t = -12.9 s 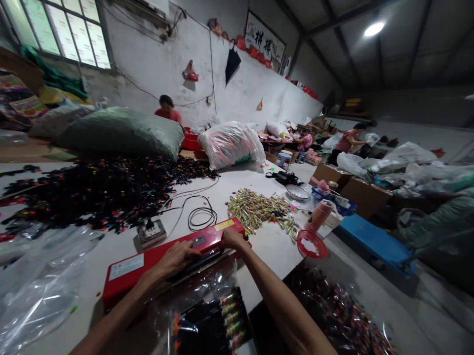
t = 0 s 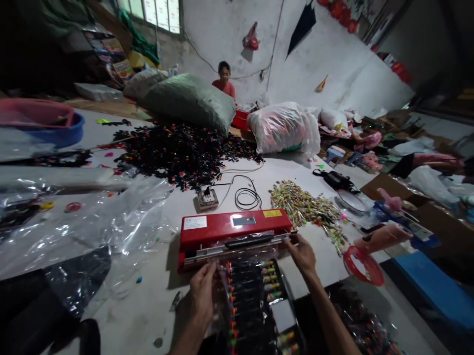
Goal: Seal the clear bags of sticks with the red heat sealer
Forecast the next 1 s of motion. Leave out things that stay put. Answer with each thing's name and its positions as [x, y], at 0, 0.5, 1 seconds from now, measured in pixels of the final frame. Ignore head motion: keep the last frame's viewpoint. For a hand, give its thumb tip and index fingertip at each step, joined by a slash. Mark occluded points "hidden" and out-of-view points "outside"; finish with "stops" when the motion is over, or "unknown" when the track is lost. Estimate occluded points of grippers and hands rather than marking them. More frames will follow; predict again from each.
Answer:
left hand: [222, 260]/[221, 261] [229, 236]/[229, 234] [230, 204]/[229, 207]
right hand: [282, 235]/[283, 236] [273, 219]/[276, 226] [281, 205]/[280, 213]

